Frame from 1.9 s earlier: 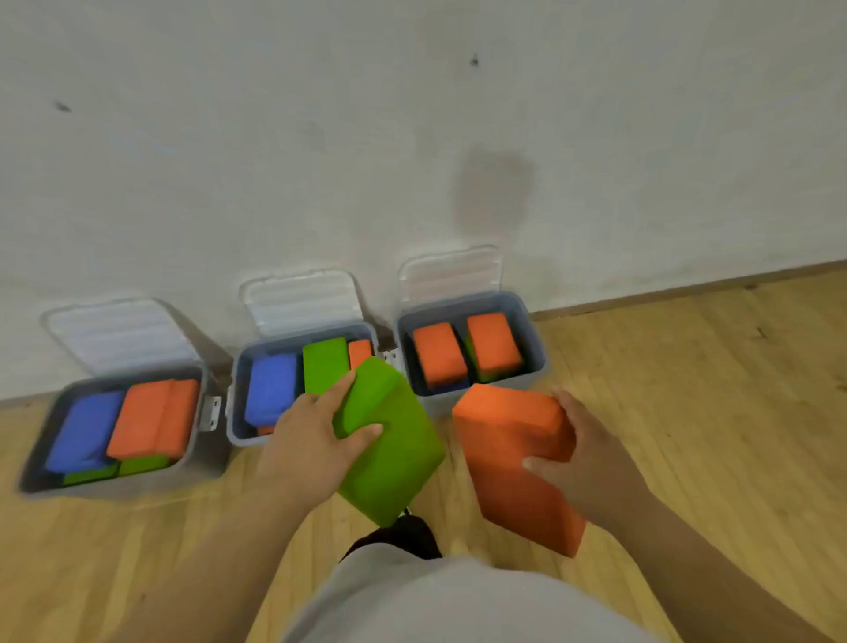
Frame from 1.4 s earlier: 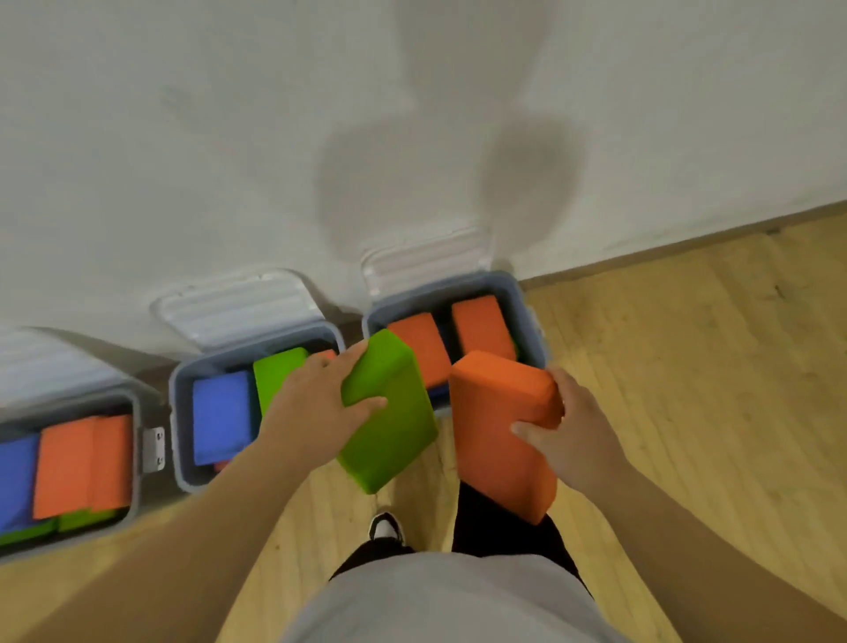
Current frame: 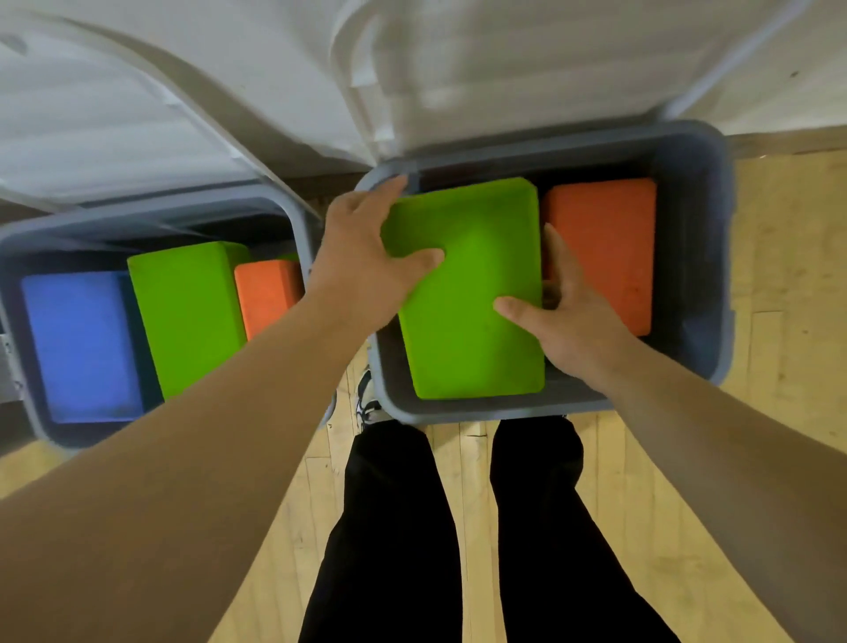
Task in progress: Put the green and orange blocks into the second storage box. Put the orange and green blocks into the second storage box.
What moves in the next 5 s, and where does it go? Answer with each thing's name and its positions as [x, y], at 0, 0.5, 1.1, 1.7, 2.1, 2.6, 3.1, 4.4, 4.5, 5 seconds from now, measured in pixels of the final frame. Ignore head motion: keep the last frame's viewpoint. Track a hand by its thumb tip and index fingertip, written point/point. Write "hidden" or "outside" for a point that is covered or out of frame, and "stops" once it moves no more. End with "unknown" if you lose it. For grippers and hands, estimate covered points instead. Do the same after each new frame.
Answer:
green foam block: [467, 288] [474, 267] [498, 282] [498, 282] [498, 282] hidden hidden hidden hidden hidden
orange foam block: [464, 326] [460, 381] [460, 381] [460, 381] hidden hidden hidden hidden hidden hidden
left hand: [438, 249]/[404, 170] [463, 310]/[435, 218] [492, 583]/[524, 418] outside outside outside outside outside outside outside
right hand: [498, 302]/[543, 224] [507, 289]/[556, 215] outside/[719, 581] outside outside outside outside outside outside outside

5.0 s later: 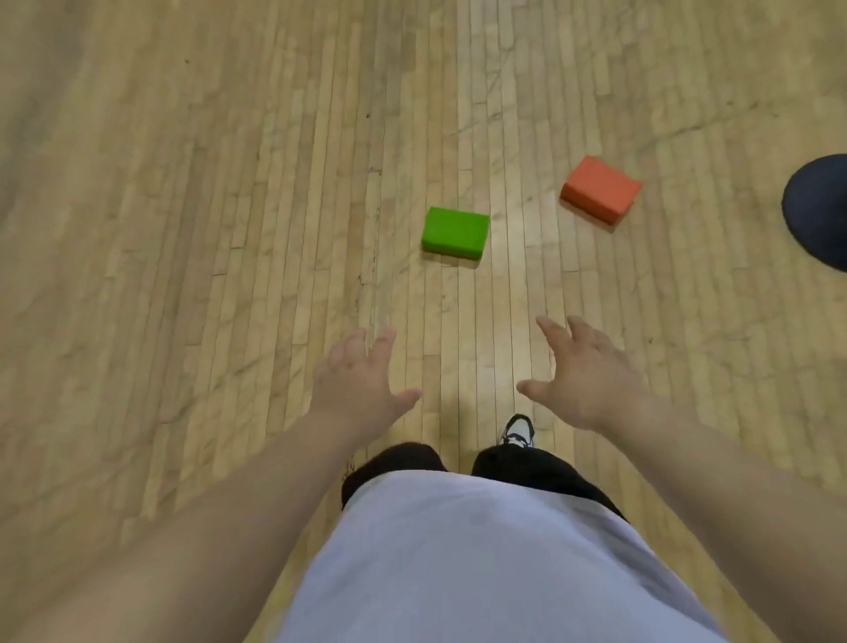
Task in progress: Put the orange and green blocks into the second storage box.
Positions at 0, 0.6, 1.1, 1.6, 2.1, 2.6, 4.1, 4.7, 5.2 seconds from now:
orange foam block: [601, 190] [601, 190] [601, 190] [595, 193] [478, 236] [444, 249] hidden hidden hidden
green foam block: [455, 232] [455, 232] [455, 232] [455, 232] [455, 232] [436, 224] outside hidden hidden
left hand: [422, 381]/[387, 322] [493, 143]/[466, 115] [549, 157]/[514, 154] [585, 190]/[554, 188] [460, 223]/[434, 222] [419, 242]/[393, 255] unknown
right hand: [517, 377]/[545, 308] [561, 147]/[568, 111] [583, 152]/[568, 133] [592, 178]/[574, 160] [482, 207]/[480, 197] [448, 221]/[436, 198] unknown

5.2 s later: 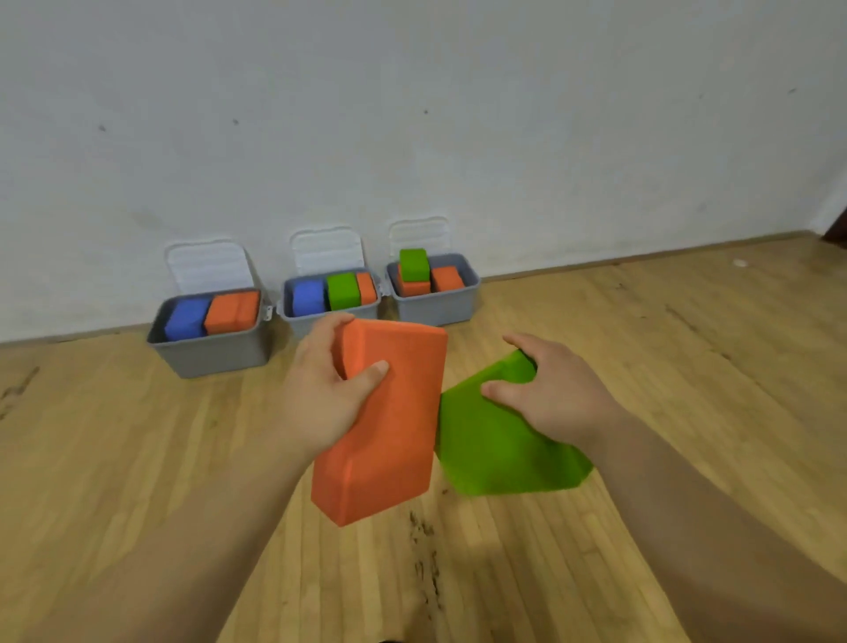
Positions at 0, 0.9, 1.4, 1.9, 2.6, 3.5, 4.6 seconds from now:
orange foam block: [383, 416] [415, 210] [409, 213] [420, 240] [421, 248] [423, 256] [423, 256]
green foam block: [507, 434] [479, 243] [463, 241] [447, 256] [445, 262] [424, 222] [415, 244]
left hand: [386, 363]/[357, 319] [404, 201]/[385, 189] [403, 205]/[396, 200] [412, 232]/[405, 224] [424, 245]/[418, 241] [426, 221]/[413, 215] [424, 236]/[415, 233]
right hand: [479, 383]/[502, 328] [469, 201]/[474, 186] [452, 208]/[464, 199] [443, 243]/[449, 231] [441, 246]/[444, 234] [436, 224]/[443, 214] [431, 242]/[430, 243]

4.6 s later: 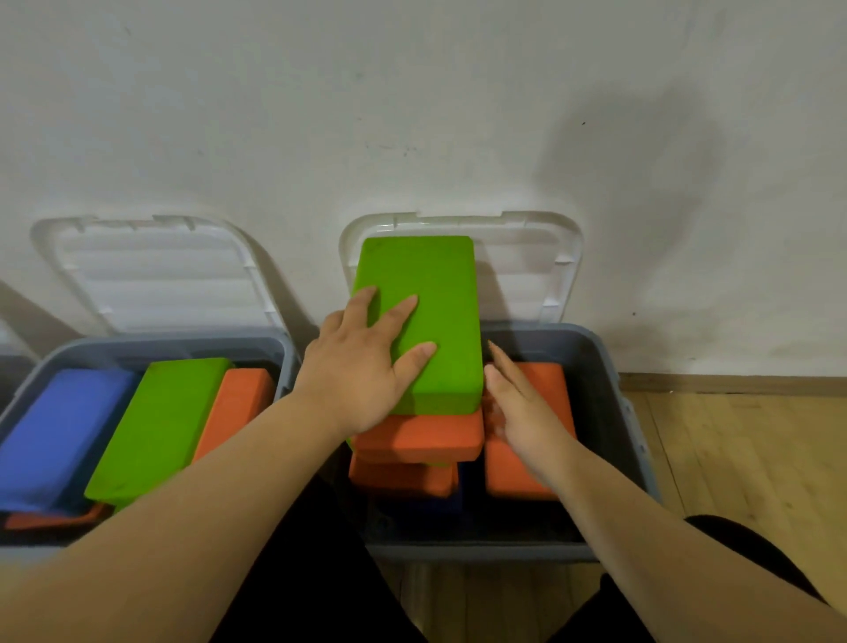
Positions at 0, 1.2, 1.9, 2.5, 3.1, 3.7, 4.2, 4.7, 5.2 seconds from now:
green foam block: [420, 322] [398, 315] [409, 320] [410, 321] [406, 322] [403, 323] [417, 323] [419, 387] [419, 387]
orange foam block: [529, 431] [496, 423] [504, 417] [494, 416] [552, 395] [573, 383] [558, 291] [456, 277] [456, 287]
left hand: [433, 341]/[410, 292] [431, 334]/[417, 284] [444, 334]/[428, 287] [445, 333]/[428, 288] [444, 336]/[428, 290] [443, 339]/[427, 297] [466, 339]/[441, 276] [417, 231]/[385, 187] [415, 281]/[422, 241]
right hand: [475, 357]/[479, 336] [499, 465]/[534, 401] [521, 443]/[559, 404] [486, 468]/[533, 416] [554, 407]/[599, 348] [573, 395]/[640, 340] [559, 329]/[619, 223] [475, 361]/[473, 273] [485, 363]/[523, 267]

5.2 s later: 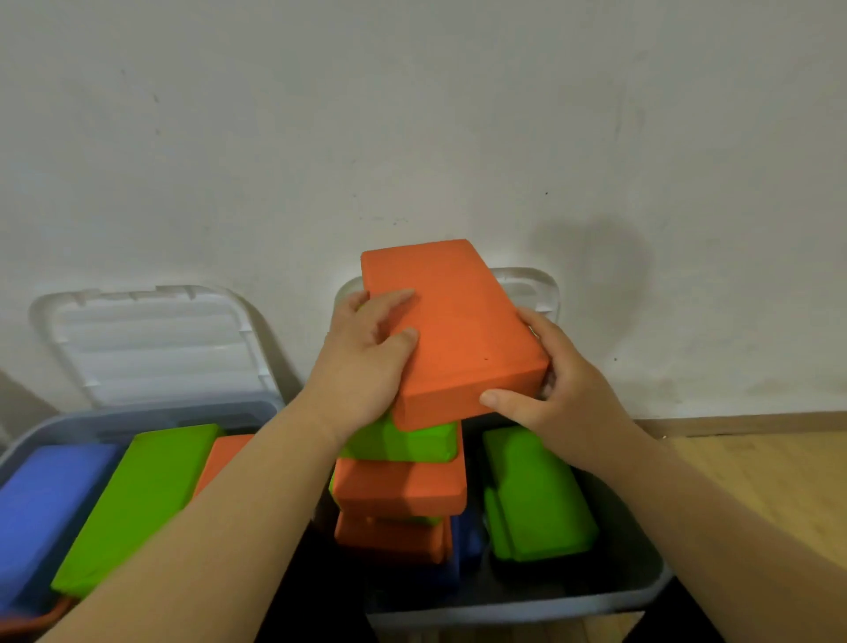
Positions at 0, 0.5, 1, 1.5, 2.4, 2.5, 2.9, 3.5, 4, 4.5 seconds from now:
orange foam block: [450, 329] [428, 322] [447, 317] [444, 320] [425, 314] [427, 316] [424, 317] [418, 324] stops
green foam block: [537, 493] [539, 491] [534, 494] [512, 494] [564, 384] [568, 436] [573, 494] [552, 508] [553, 482] [559, 476]
left hand: [411, 327]/[416, 291] [455, 394]/[439, 319] [472, 384]/[453, 312] [469, 388]/[451, 314] [452, 383]/[434, 316] [454, 387]/[436, 318] [447, 389]/[431, 318] stops
right hand: [482, 398]/[508, 309] [509, 485]/[522, 415] [531, 534]/[572, 479] [510, 536]/[553, 477] [578, 395]/[600, 350] [569, 435]/[589, 388] [552, 476]/[566, 449] [545, 490]/[559, 436] [554, 457]/[579, 419] [551, 486]/[587, 415]

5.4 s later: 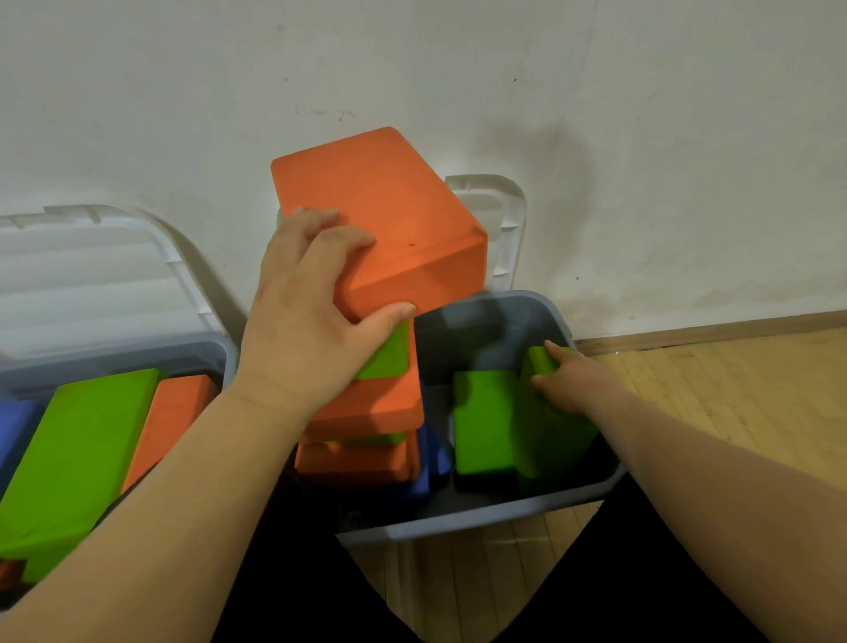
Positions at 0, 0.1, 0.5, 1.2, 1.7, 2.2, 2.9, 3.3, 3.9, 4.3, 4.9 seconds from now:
orange foam block: [381, 223] [378, 223] [378, 223] [389, 223] [385, 228] [394, 225] [386, 219] [377, 221] [330, 209] [372, 209] [368, 213]
green foam block: [551, 416] [550, 418] [537, 391] [514, 420] [470, 360] [449, 352] stops
green foam block: [484, 423] [484, 423] [484, 423] [484, 423] [484, 423] [483, 434] [484, 431] [485, 430] [498, 418] [533, 424] [535, 441]
left hand: [407, 307]/[363, 242] [406, 306]/[364, 240] [391, 308]/[354, 234] [386, 301]/[358, 221] [386, 313]/[353, 232] [395, 307]/[359, 232] [382, 294]/[342, 224] [373, 300]/[335, 229] [345, 283]/[300, 220] [393, 286]/[357, 219] [384, 289]/[348, 222]
right hand: [537, 379]/[550, 340] [538, 377]/[550, 339] [516, 387]/[528, 333] [499, 405]/[517, 348] [510, 383]/[525, 363] [487, 464]/[505, 423] [486, 452]/[529, 424] [484, 458]/[519, 430] [500, 424]/[543, 395] [520, 392]/[551, 349] [520, 405]/[563, 353]

